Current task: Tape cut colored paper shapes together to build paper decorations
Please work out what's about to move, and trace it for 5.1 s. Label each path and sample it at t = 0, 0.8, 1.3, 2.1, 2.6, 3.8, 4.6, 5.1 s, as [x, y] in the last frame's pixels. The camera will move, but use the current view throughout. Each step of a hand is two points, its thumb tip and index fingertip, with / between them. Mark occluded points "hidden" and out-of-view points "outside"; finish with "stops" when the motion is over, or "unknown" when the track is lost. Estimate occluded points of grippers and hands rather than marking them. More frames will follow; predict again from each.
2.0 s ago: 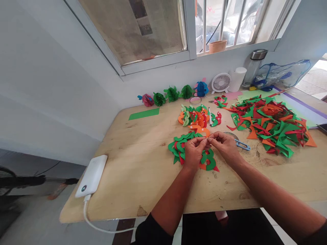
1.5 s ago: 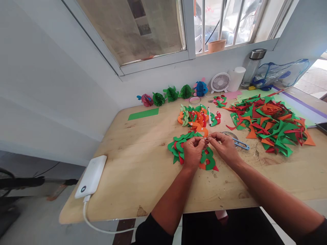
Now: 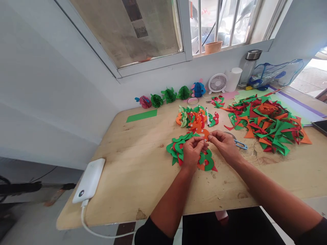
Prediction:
blue-handled thread snips: [240, 145] [240, 145] [240, 145] [240, 145] [240, 145] [231, 138] [223, 136] [222, 137]
orange paper cutout: [205, 135] [206, 136] [203, 134] [185, 124] hidden hidden hidden hidden
left hand: [205, 140]/[204, 140] [208, 140]/[207, 144] [201, 137]/[200, 140] [188, 127]/[187, 125] [198, 141]/[197, 139] [217, 140]/[218, 138] [215, 138]/[218, 135] [216, 138]/[217, 133]
right hand: [208, 137]/[208, 139] [208, 135]/[209, 140] [211, 133]/[209, 138] [218, 130]/[214, 134] [231, 122]/[228, 125] [228, 141]/[230, 140] [225, 138]/[225, 139] [224, 138]/[223, 139]

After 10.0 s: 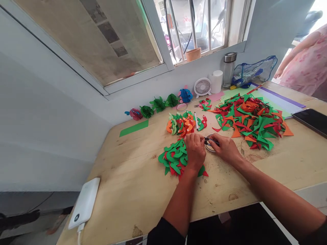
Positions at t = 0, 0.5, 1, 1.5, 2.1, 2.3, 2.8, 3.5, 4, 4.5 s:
blue-handled thread snips: [208, 141] [211, 138] [209, 140] [208, 142] [208, 144] [207, 144] [210, 140] [213, 139] [224, 149] [224, 149]
left hand: [203, 139]/[204, 141] [201, 139]/[202, 139] [204, 140]/[204, 130] [198, 139]/[193, 129] [203, 141]/[205, 129] [202, 141]/[203, 129] [197, 137]/[191, 129] [199, 138]/[198, 133] [176, 134]/[177, 131] [173, 139]/[174, 137]

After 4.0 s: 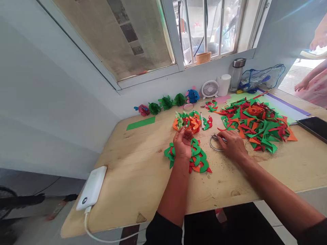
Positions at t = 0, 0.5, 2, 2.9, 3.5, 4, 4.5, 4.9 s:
left hand: [185, 130]/[185, 127] [181, 135]/[182, 133] [187, 137]/[190, 135] [192, 138]/[196, 135] [193, 137]/[197, 134] [196, 139]/[200, 136] [193, 138]/[196, 134] [196, 139]/[199, 134]
right hand: [219, 137]/[218, 138] [211, 143]/[210, 144] [198, 138]/[202, 141] [199, 136]/[202, 139] [202, 135]/[201, 135] [201, 135]/[201, 136] [202, 134]/[202, 135] [200, 137]/[201, 138]

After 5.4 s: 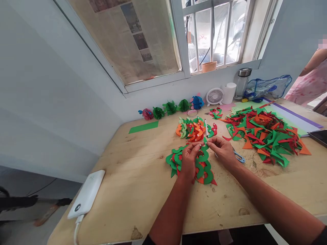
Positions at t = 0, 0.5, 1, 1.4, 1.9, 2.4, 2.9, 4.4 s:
left hand: [200, 145]/[204, 145] [204, 149]/[209, 146] [207, 150]/[209, 144] [207, 151]/[209, 144] [207, 152]/[210, 145] [208, 153]/[212, 145] [209, 153]/[212, 146] [210, 156]/[216, 151]

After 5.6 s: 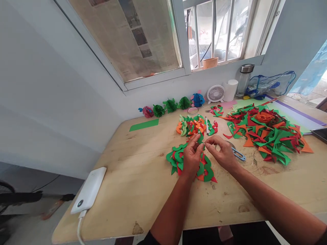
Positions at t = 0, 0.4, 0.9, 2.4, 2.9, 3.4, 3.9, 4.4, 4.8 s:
left hand: [204, 144]/[201, 135] [201, 144]/[201, 135] [204, 146]/[203, 137] [201, 145]/[201, 149] [202, 145]/[200, 149] [203, 145]/[201, 149] [202, 145]/[200, 148] [202, 145]/[200, 149] [203, 144]/[202, 151]
right hand: [206, 145]/[206, 147] [210, 138]/[210, 141] [208, 141]/[207, 143] [205, 147]/[203, 148] [205, 147]/[203, 148] [204, 147]/[207, 148] [205, 146]/[205, 148] stops

